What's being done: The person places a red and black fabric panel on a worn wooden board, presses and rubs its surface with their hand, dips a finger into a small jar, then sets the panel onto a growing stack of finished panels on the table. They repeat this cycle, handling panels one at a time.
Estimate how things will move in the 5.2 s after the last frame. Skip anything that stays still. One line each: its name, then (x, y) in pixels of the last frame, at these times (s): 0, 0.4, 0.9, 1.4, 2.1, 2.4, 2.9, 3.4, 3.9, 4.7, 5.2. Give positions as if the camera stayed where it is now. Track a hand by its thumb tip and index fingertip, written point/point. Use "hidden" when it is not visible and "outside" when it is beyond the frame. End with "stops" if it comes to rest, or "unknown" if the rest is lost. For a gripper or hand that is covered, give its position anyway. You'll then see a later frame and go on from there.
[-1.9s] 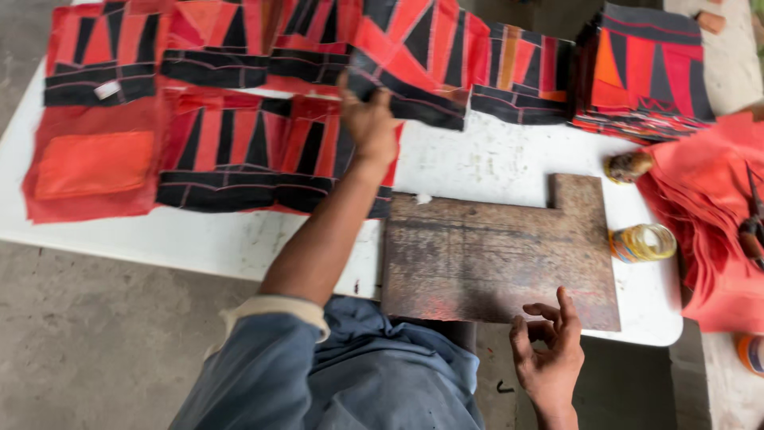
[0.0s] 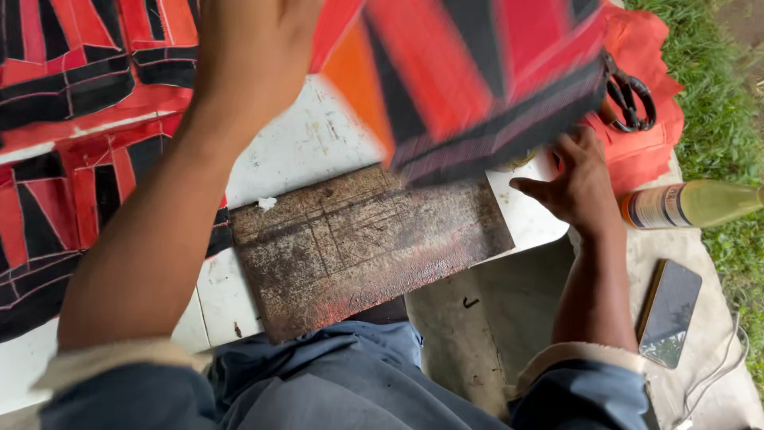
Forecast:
red and black patchwork panel with orange wedge: hidden (377, 211) (396, 198) (395, 200) (393, 199) (395, 200) (399, 200) (398, 199) (400, 200) (407, 196) (356, 193)
right hand: (515, 184)/(537, 128) (508, 190)/(505, 149) (536, 285)/(546, 209) (450, 322)/(462, 240) (472, 289)/(481, 223) (447, 308)/(450, 238) (422, 314)/(403, 262) (455, 293)/(442, 240) (460, 308)/(451, 251) (441, 314)/(428, 274) (517, 186)/(505, 140)

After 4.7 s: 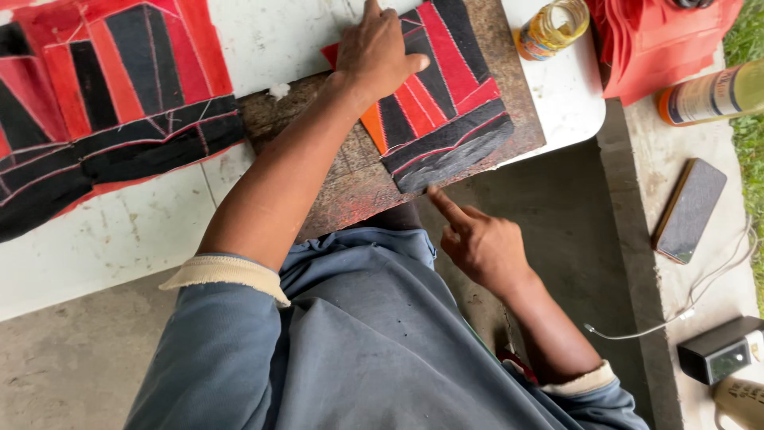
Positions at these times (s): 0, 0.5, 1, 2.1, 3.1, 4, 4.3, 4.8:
red and black patchwork panel with orange wedge: (430, 96) (374, 88) (417, 105) (423, 99) (427, 100) (429, 101) (426, 100) (433, 97)
left hand: (422, 55)/(388, 18) (332, 66)/(299, 25) (380, 134)/(376, 99) (384, 143)/(374, 95) (386, 123)/(367, 54) (403, 88)/(389, 22) (406, 91)/(395, 29) (417, 80)/(402, 27)
right hand: (462, 222)/(450, 181) (543, 89)/(534, 35) (575, 109)/(573, 62) (480, 205)/(490, 129) (513, 145)/(529, 101) (560, 174)/(572, 112) (476, 212)/(471, 142) (430, 227)/(425, 157)

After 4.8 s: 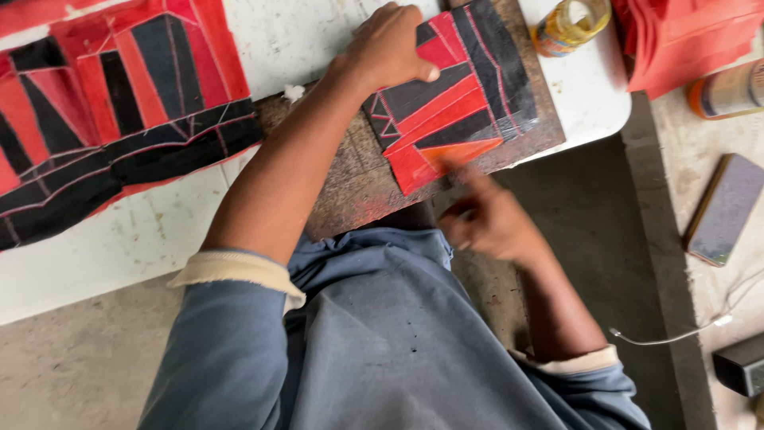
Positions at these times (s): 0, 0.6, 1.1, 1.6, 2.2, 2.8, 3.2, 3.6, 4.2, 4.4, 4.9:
red and black patchwork panel with orange wedge: (449, 96) (451, 88) (396, 56) (416, 98) (417, 82) (417, 95) (416, 93) (445, 99) (439, 95) (443, 92) (447, 87)
left hand: (433, 78)/(417, 26) (451, 44)/(439, 19) (362, 47)/(358, 12) (381, 129)/(382, 111) (378, 114)/(374, 83) (375, 128)/(366, 85) (374, 130)/(366, 97) (399, 117)/(390, 79) (400, 120)/(389, 78) (398, 119)/(387, 75) (402, 114)/(391, 71)
right hand: (444, 228)/(439, 157) (441, 236)/(422, 185) (579, 90)/(599, 28) (576, 85)/(579, 36) (500, 195)/(504, 114) (491, 210)/(481, 138) (498, 190)/(484, 132) (593, 74)/(592, 26) (606, 99)/(598, 51) (550, 186)/(552, 106) (459, 227)/(449, 154)

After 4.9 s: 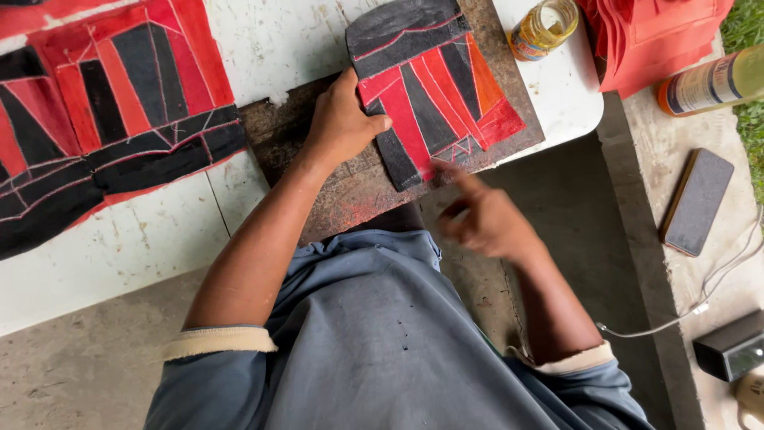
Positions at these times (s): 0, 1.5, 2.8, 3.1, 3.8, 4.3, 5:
red and black patchwork panel with orange wedge: (430, 91) (421, 99) (429, 94) (428, 95) (424, 97) (382, 68) (407, 104)
left hand: (387, 118)/(374, 77) (363, 103)/(320, 46) (413, 66)/(392, 1) unknown
right hand: (447, 226)/(434, 155) (553, 114)/(573, 56) (466, 212)/(460, 156) (455, 222)/(441, 166) (518, 174)/(503, 133) (548, 79)/(551, 27) (557, 172)/(569, 86)

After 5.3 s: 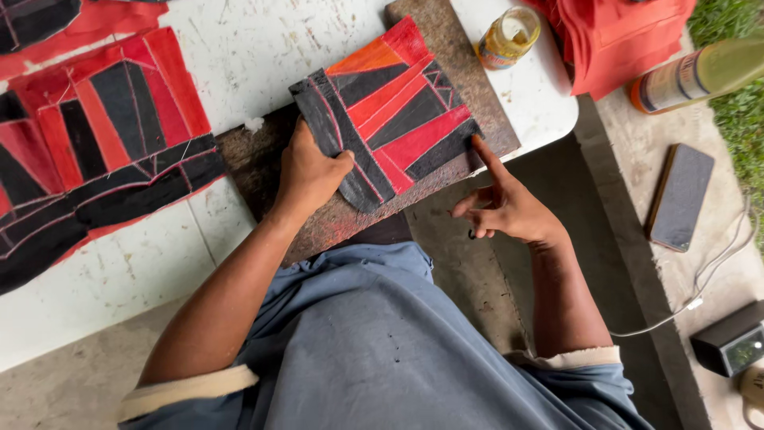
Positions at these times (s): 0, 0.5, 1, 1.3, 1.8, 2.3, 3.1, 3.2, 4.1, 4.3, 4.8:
red and black patchwork panel with orange wedge: (388, 115) (383, 115) (383, 119) (381, 120) (381, 121) (381, 122) (401, 122) (381, 112) outside outside outside
left hand: (350, 151)/(327, 109) (354, 149)/(329, 110) (362, 146)/(337, 111) (365, 141)/(344, 111) (365, 141)/(343, 109) (362, 147)/(340, 112) (369, 114)/(361, 89) (355, 96)/(343, 66) outside outside outside
right hand: (469, 225)/(468, 143) (452, 220)/(447, 145) (420, 239)/(401, 170) (430, 227)/(405, 171) (448, 213)/(425, 177) (451, 225)/(429, 163) (476, 186)/(492, 138) (480, 181)/(502, 133) (476, 190)/(494, 148) (476, 193)/(495, 151) (468, 209)/(485, 168)

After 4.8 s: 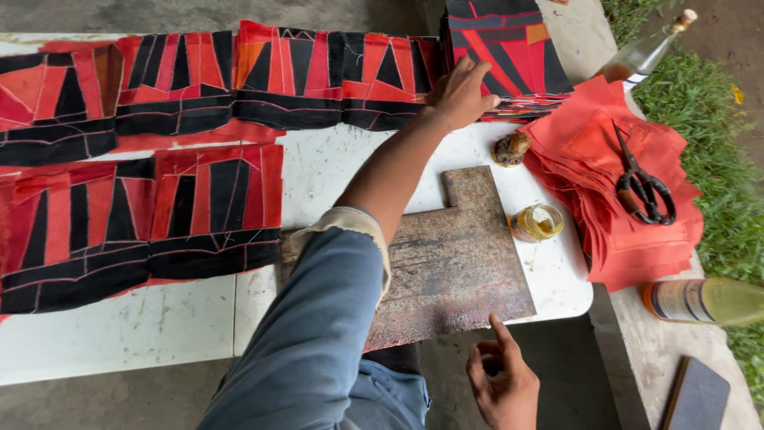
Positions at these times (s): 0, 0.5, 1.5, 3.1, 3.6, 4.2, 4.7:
red and black patchwork panel with tan patch: (505, 45) (505, 45) (505, 45) (482, 167) (436, 257) (437, 235) (434, 235)
left hand: (503, 96)/(493, 58) (234, 54)/(218, 63) (301, 123)/(307, 116) (380, 124)/(370, 134) (390, 240)/(387, 208) (390, 223)/(382, 184) (388, 217)/(377, 168)
right hand: (474, 350)/(498, 314) (514, 343)/(545, 317) (511, 341)/(541, 310) (539, 252)/(584, 194) (564, 256)/(538, 226) (521, 370)/(529, 284) (445, 387)/(454, 304)

